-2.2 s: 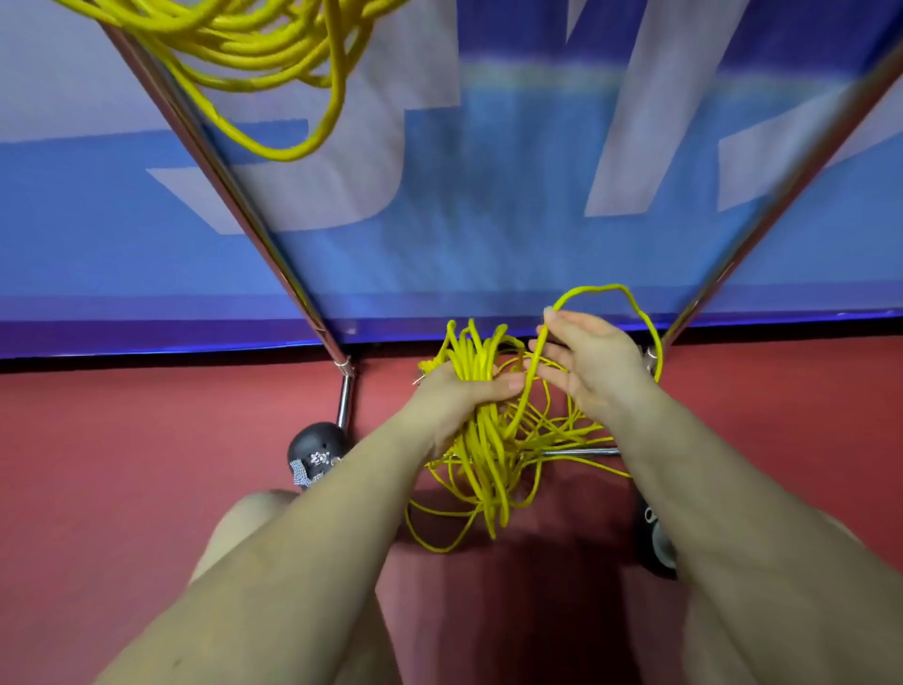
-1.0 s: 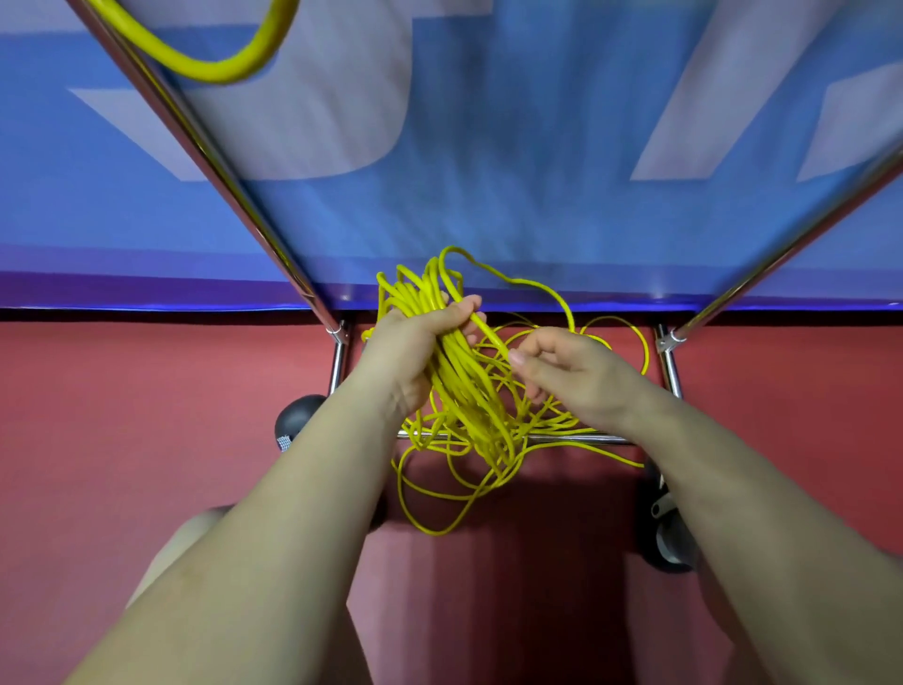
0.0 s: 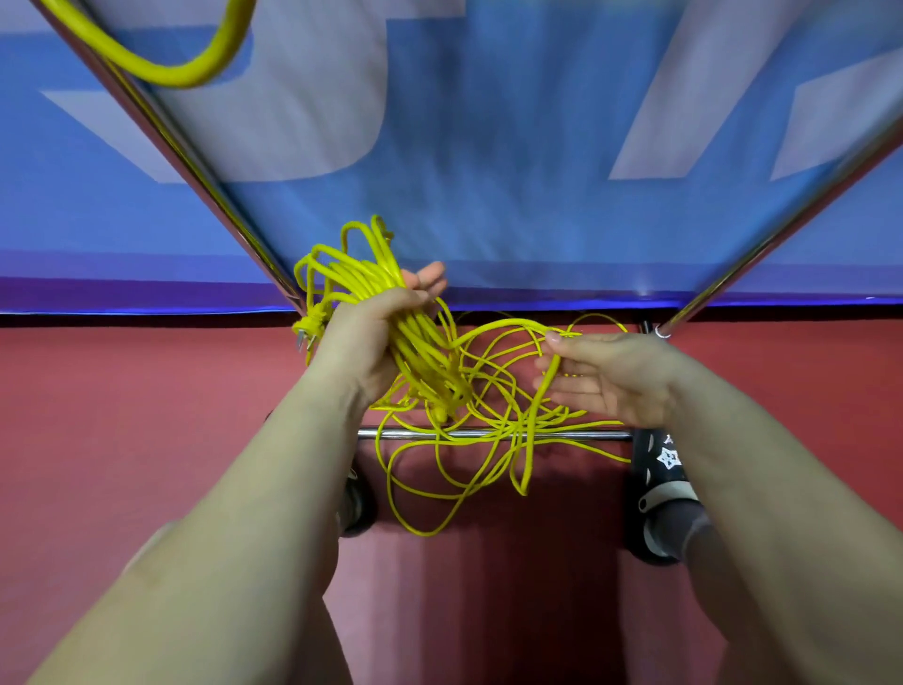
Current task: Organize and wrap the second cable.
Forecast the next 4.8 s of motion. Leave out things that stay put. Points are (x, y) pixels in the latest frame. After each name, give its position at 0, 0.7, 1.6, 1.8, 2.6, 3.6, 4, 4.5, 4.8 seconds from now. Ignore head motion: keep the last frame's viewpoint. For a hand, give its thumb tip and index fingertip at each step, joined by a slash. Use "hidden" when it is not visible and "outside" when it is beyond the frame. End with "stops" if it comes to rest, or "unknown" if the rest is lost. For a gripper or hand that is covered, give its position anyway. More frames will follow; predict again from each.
yellow extension cable: (420, 353) (490, 387) (471, 373) (468, 371) (451, 367) (481, 374) (480, 378) (495, 379) (478, 372)
left hand: (427, 297)/(419, 282) (539, 368)/(522, 360) (480, 305)/(477, 292) (484, 306)/(483, 288) (445, 277)/(452, 278) (496, 315)/(506, 308) (512, 334)/(509, 316) (526, 341)/(531, 334) (489, 304)/(488, 294)
right hand: (540, 341)/(540, 349) (569, 298)/(561, 300) (475, 374)/(493, 372) (471, 382)/(494, 380) (536, 337)/(527, 314) (508, 363)/(513, 387) (542, 299)/(545, 294) (544, 309)/(529, 317) (519, 367)/(529, 379)

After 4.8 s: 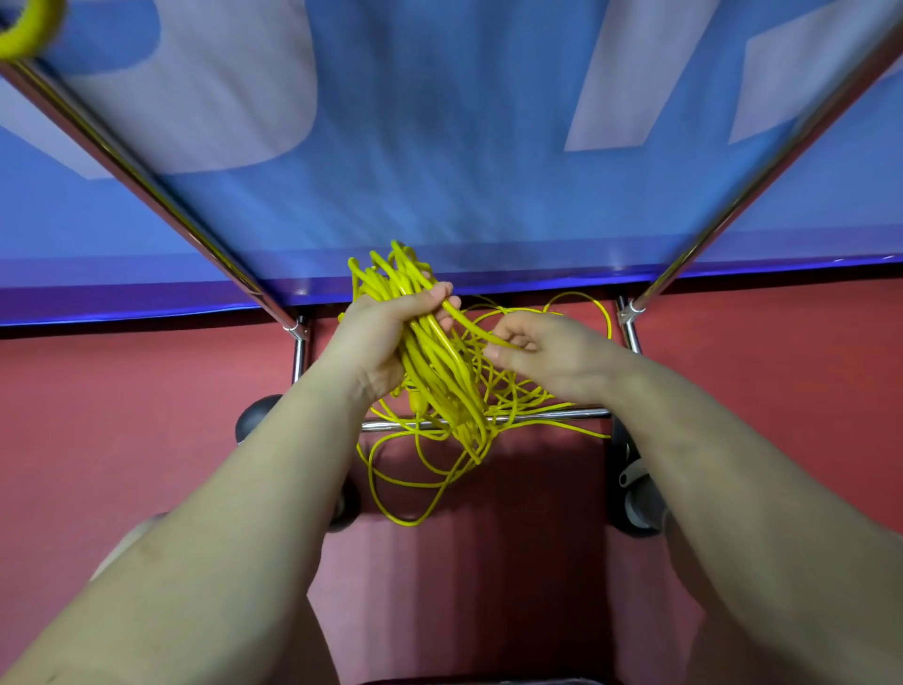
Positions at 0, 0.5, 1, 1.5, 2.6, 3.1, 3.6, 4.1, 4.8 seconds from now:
yellow extension cable: (437, 360) (431, 362) (469, 368) (432, 353) (446, 361) (378, 351) (286, 387) (334, 453) (411, 397)
left hand: (445, 289)/(443, 278) (455, 297)/(446, 284) (496, 324)/(496, 316) (432, 273)/(436, 272) (466, 314)/(475, 309) (361, 255)/(363, 263) (297, 303)/(303, 302) (363, 401)/(365, 393) (445, 403)/(440, 396)
right hand: (480, 352)/(490, 363) (503, 275)/(502, 261) (520, 266)/(518, 245) (514, 339)/(510, 331) (480, 299)/(465, 336) (503, 400)/(527, 404) (525, 381)/(538, 372) (518, 416)/(524, 408) (531, 349)/(532, 351)

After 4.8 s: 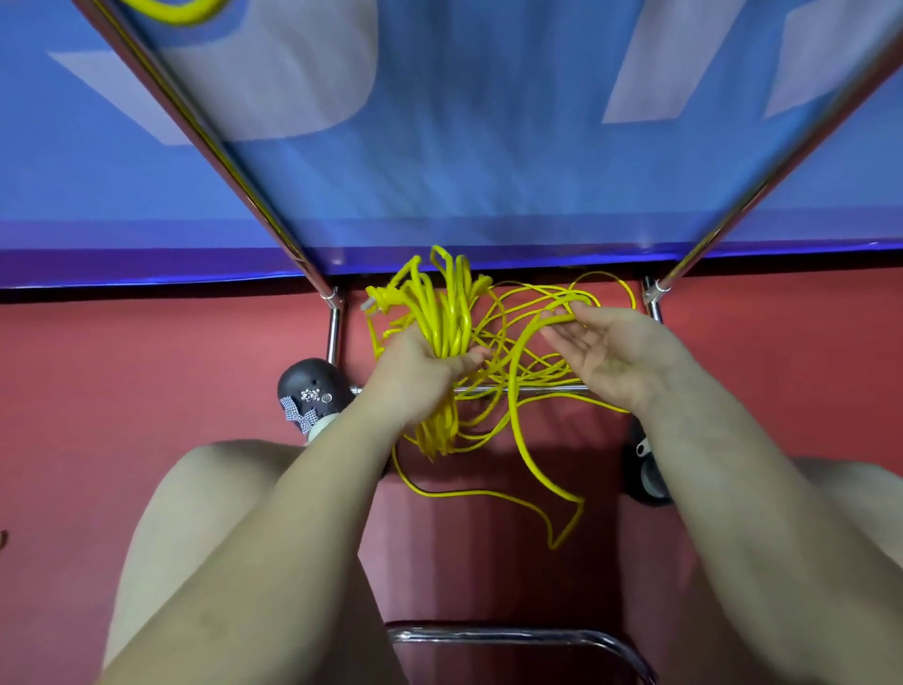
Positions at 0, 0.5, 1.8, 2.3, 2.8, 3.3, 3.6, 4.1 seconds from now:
yellow extension cable: (451, 346) (479, 372) (466, 380) (471, 371) (463, 358) (434, 350) (417, 343) (416, 341)
left hand: (482, 352)/(477, 347) (503, 340)/(499, 343) (515, 358)/(499, 348) (503, 346)/(497, 328) (489, 320)/(485, 316) (431, 295)/(429, 296) (390, 278)/(394, 280) (408, 272)/(419, 290)
right hand: (563, 306)/(565, 305) (535, 302)/(526, 318) (542, 282)/(545, 284) (487, 329)/(505, 350) (478, 367)/(494, 357) (507, 395)/(515, 393) (534, 392)/(543, 396) (528, 314)/(538, 316)

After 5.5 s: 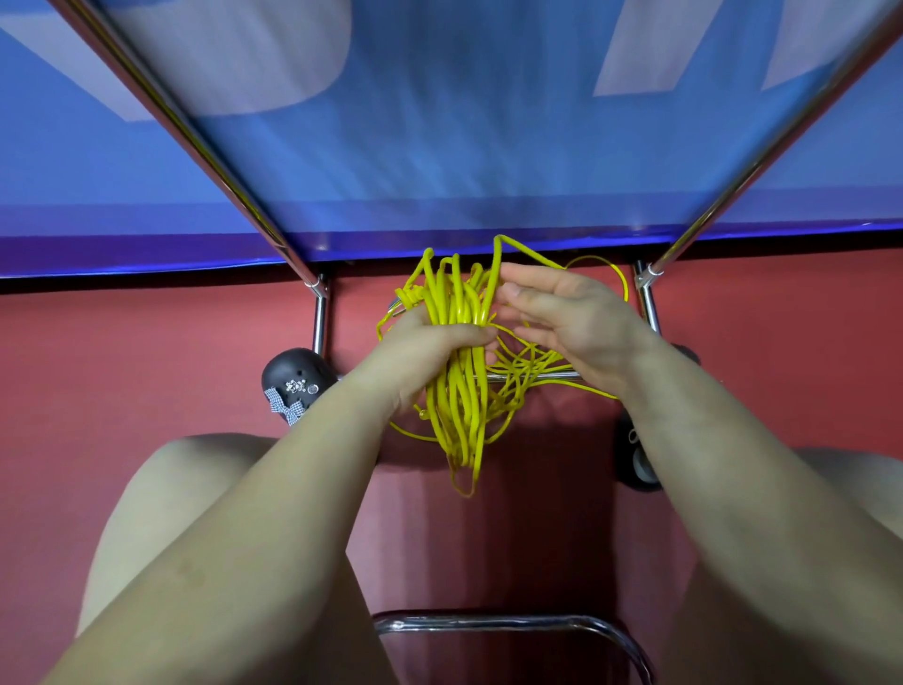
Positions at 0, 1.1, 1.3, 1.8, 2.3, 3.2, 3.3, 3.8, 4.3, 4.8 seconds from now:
yellow extension cable: (460, 360) (409, 318) (403, 317) (374, 323) (407, 331) (467, 341) (462, 342) (448, 341) (415, 340) (459, 348)
left hand: (493, 335)/(497, 326) (377, 243)/(379, 243) (365, 243)/(368, 241) (373, 251)/(360, 264) (416, 267)/(392, 288) (514, 345)/(502, 327) (507, 339)/(500, 321) (450, 283)/(457, 279) (412, 263)/(411, 270) (487, 318)/(493, 316)
right hand: (502, 291)/(491, 268) (488, 416)/(492, 415) (504, 407)/(510, 410) (522, 327)/(530, 330) (551, 266)/(545, 274) (544, 276)/(529, 273) (538, 273)/(522, 273) (513, 372)/(493, 340) (521, 277)/(522, 263) (553, 267)/(551, 274)

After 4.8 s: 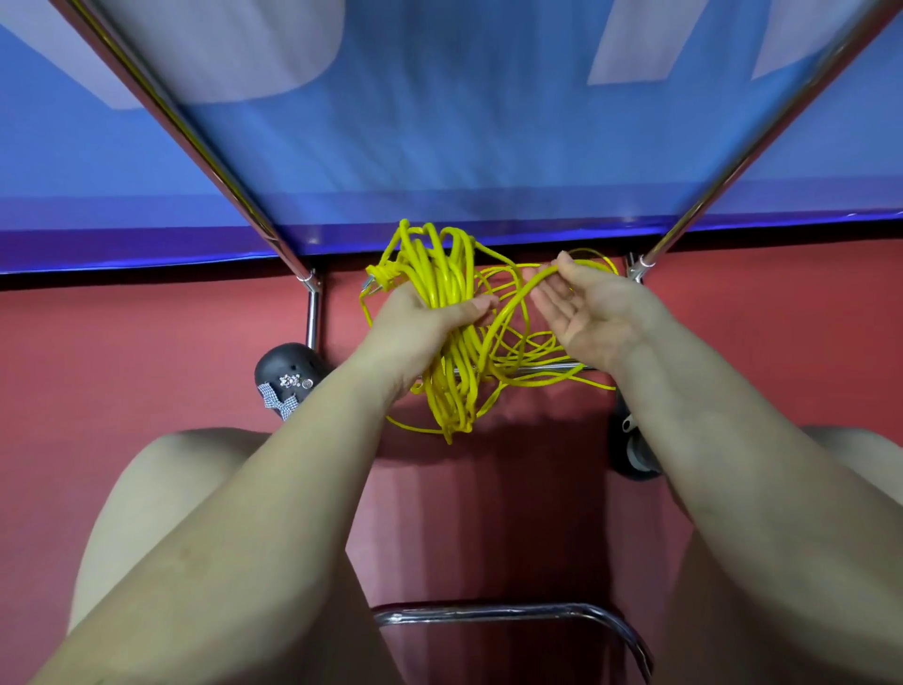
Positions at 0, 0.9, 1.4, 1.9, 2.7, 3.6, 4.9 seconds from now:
yellow extension cable: (457, 336) (451, 338) (427, 324) (415, 326) (461, 341) (414, 322) (410, 316)
left hand: (485, 305)/(490, 304) (461, 282)/(466, 286) (404, 255)/(412, 254) (407, 250)/(407, 253) (498, 315)/(491, 299) (400, 242)/(403, 252) (390, 234)/(391, 246)
right hand: (549, 254)/(548, 260) (476, 330)/(479, 318) (516, 338)/(525, 339) (522, 272)/(522, 257) (521, 239)/(518, 241) (526, 335)/(518, 325) (528, 312)/(535, 296)

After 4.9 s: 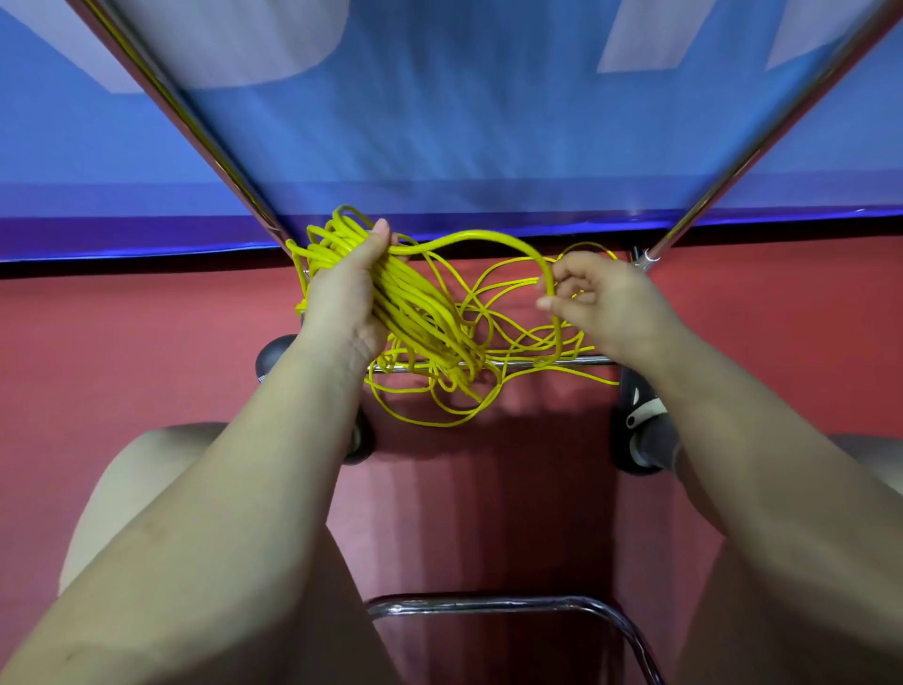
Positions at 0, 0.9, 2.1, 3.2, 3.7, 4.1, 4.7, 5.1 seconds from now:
yellow extension cable: (415, 308) (434, 322) (475, 327) (442, 315) (462, 328) (470, 328) (443, 318) (426, 310)
left hand: (394, 224)/(396, 237) (392, 217)/(417, 245) (510, 305)/(498, 303) (423, 232)/(435, 241) (506, 267)/(497, 279) (503, 288)/(495, 283) (451, 247)/(440, 267) (410, 228)/(408, 240)
right hand: (534, 305)/(541, 289) (517, 373)/(500, 367) (561, 240)/(560, 249) (501, 318)/(498, 314) (555, 225)/(553, 229) (558, 220)/(548, 229) (457, 317)/(470, 313) (516, 336)/(524, 341)

